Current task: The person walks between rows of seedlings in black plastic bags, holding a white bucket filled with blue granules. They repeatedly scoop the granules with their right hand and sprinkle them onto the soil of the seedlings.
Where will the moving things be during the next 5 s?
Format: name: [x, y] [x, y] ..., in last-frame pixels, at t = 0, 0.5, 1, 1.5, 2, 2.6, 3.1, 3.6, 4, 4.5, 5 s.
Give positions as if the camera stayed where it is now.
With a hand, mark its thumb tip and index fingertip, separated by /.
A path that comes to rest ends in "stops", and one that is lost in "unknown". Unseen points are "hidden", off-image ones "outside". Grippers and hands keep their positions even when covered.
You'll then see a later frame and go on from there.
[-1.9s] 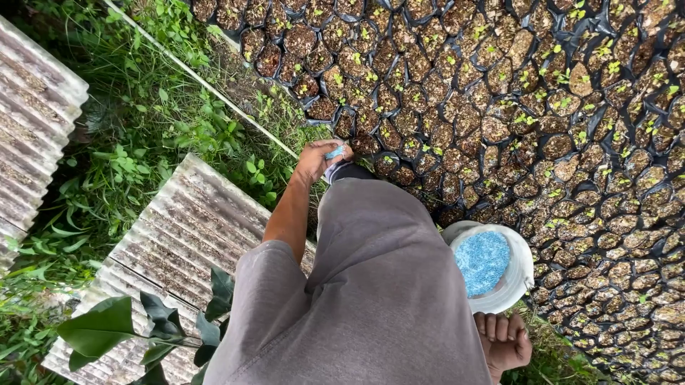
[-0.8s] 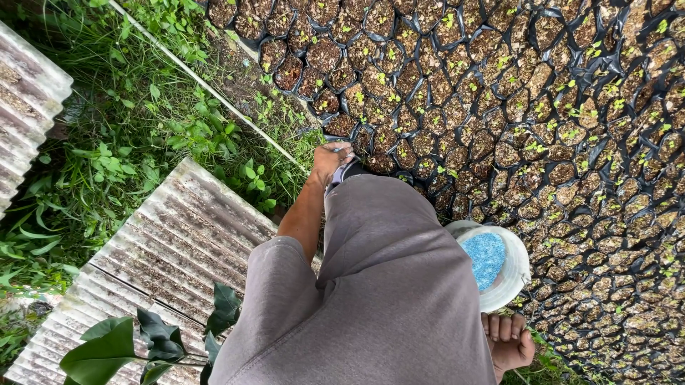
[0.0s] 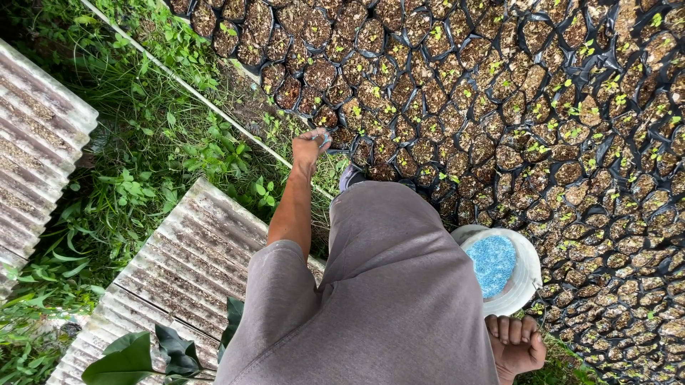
white bucket of blue granules: [497, 269] [491, 270] [485, 271] [490, 279] [500, 291] [513, 306] [516, 312] [516, 306] [513, 302] [508, 295] [499, 291]
handful of blue granules: [323, 138] [339, 127] [357, 129] [380, 145] [403, 167] [423, 163] [421, 171] [408, 149] hidden hidden hidden
left hand: [323, 138]/[326, 132] [340, 128]/[343, 121] [360, 130]/[365, 125] [383, 147]/[390, 144] [407, 168]/[413, 167] [426, 164]/[433, 161] [425, 170]/[429, 166] [413, 149]/[417, 145] [404, 136]/[405, 130] [384, 127]/[386, 118] [371, 109]/[371, 103]
right hand: [535, 332]/[522, 340] [525, 332]/[513, 341] [508, 337]/[499, 346] [503, 349]/[493, 354] [514, 360]/[505, 364] [525, 375]/[515, 379] [528, 379]/[518, 382] [529, 374]/[519, 377] [528, 368]/[517, 373] [523, 362]/[514, 368] [515, 356]/[505, 362]

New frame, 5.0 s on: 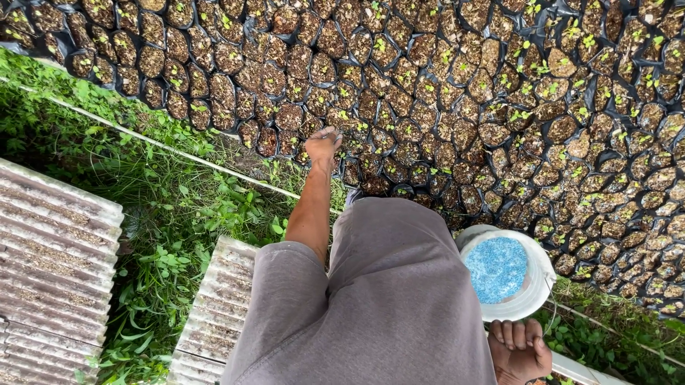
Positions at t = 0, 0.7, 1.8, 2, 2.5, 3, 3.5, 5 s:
white bucket of blue granules: [504, 274] [497, 266] [495, 270] [495, 271] [500, 272] [507, 278] [514, 282] [536, 292]
left hand: [336, 134]/[335, 129] [300, 137]/[298, 129] [312, 82]/[312, 76] [325, 93]/[329, 86] [351, 105]/[355, 100] [364, 112]/[366, 107] [379, 124]/[381, 119] [440, 152]/[443, 149]
right hand: [536, 337]/[530, 345] [529, 329]/[524, 337] [520, 332]/[516, 344] [522, 333]/[517, 342] [526, 336]/[519, 342] [531, 344]/[525, 349] [538, 349]/[531, 354] [553, 359]/[547, 364]

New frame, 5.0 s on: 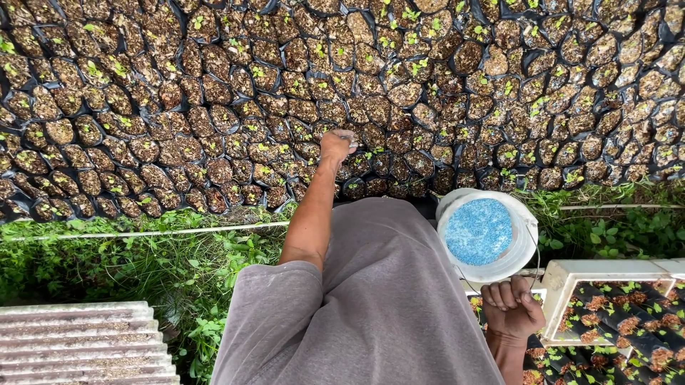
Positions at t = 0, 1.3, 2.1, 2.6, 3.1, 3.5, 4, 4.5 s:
white bucket of blue granules: [486, 234] [527, 228] [551, 220] [555, 212] [539, 227] [493, 236] [459, 238] [437, 240]
left hand: [352, 138]/[356, 134] [398, 152]/[404, 142] [374, 124]/[376, 114] [357, 120]/[353, 107] [330, 123]/[330, 111] [313, 130]/[311, 119] [293, 124]/[290, 113] [280, 124]/[273, 107]
right hand: [521, 295]/[521, 301] [565, 290]/[563, 298] [599, 276]/[594, 283] [606, 265]/[602, 275] [583, 283]/[583, 293] [539, 288]/[539, 298] [498, 291]/[501, 301] [474, 297]/[475, 306]

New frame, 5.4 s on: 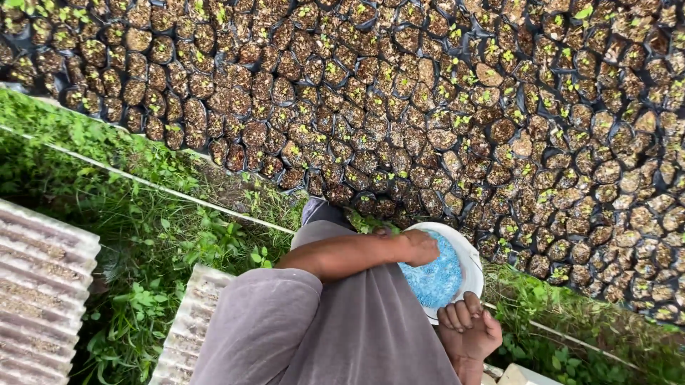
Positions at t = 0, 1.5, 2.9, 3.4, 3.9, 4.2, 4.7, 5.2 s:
white bucket of blue granules: [437, 271] [469, 274] [470, 187] [481, 188] [490, 185] [490, 188] [491, 196] [504, 204]
handful of blue granules: hidden hidden [392, 175] [423, 153] [416, 105] [403, 93] [430, 109] [492, 113]
left hand: [424, 255]/[423, 258] [455, 251]/[449, 253] [400, 159]/[400, 167] [433, 142]/[434, 148] [422, 89]/[421, 96] [410, 79]/[409, 84] [438, 95]/[437, 101] [502, 100]/[498, 106]
right hand: [483, 312]/[475, 317] [510, 309]/[502, 314] [528, 214]/[519, 223] [515, 205]/[507, 217] [501, 195]/[495, 210] [497, 196]/[492, 210] [480, 197]/[471, 211] [479, 201]/[475, 218]

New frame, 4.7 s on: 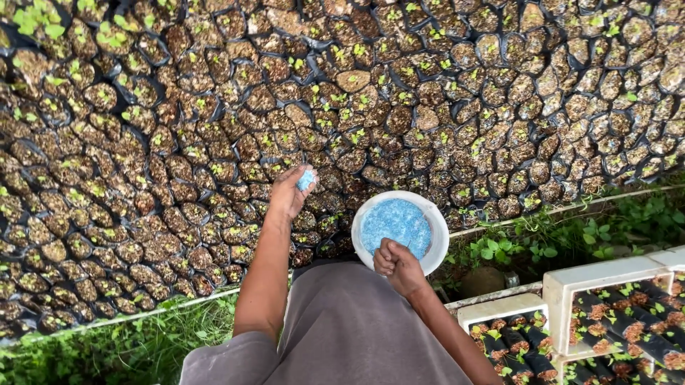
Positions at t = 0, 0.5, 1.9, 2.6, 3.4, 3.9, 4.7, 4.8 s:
white bucket of blue granules: [399, 233] [417, 227] [510, 209] [513, 166] [496, 155] [502, 169] [508, 163] [507, 165]
handful of blue granules: [306, 181] [357, 153] [371, 192] [368, 221] [370, 225] [386, 198] [434, 131] [442, 119]
left hand: [303, 167]/[307, 167] [357, 139]/[360, 141] [370, 180]/[373, 180] [364, 211]/[369, 208] [364, 212]/[367, 213] [385, 185]/[390, 186] [438, 119]/[437, 118] [446, 109]/[444, 105]
right hand: [389, 242]/[390, 257] [391, 245]/[397, 262] [534, 257]/[534, 275] [618, 181]/[611, 202] [554, 150]/[553, 168] [469, 152]/[474, 148] [476, 147]/[473, 120] [474, 141]/[479, 123]

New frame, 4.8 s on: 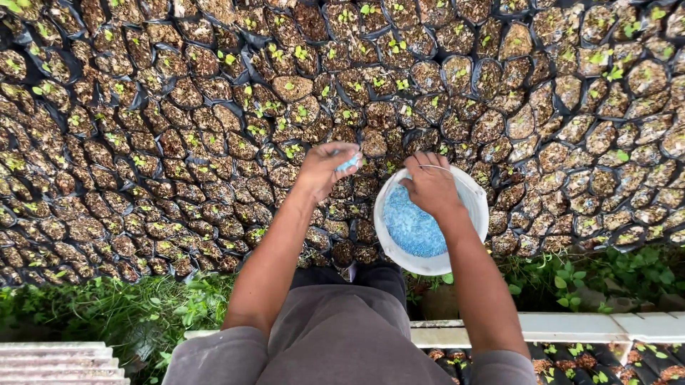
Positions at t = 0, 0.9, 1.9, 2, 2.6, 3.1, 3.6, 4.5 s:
handful of blue granules: [349, 163] [341, 100] [329, 80] [335, 76] [311, 76] [310, 61] [287, 60] [249, 79]
left hand: [354, 152]/[356, 146] [355, 99]/[353, 92] [333, 73]/[331, 65] [340, 67]/[338, 59] [319, 76]/[319, 68] [319, 61]/[321, 54] [296, 61]/[297, 55] [255, 74]/[257, 68]

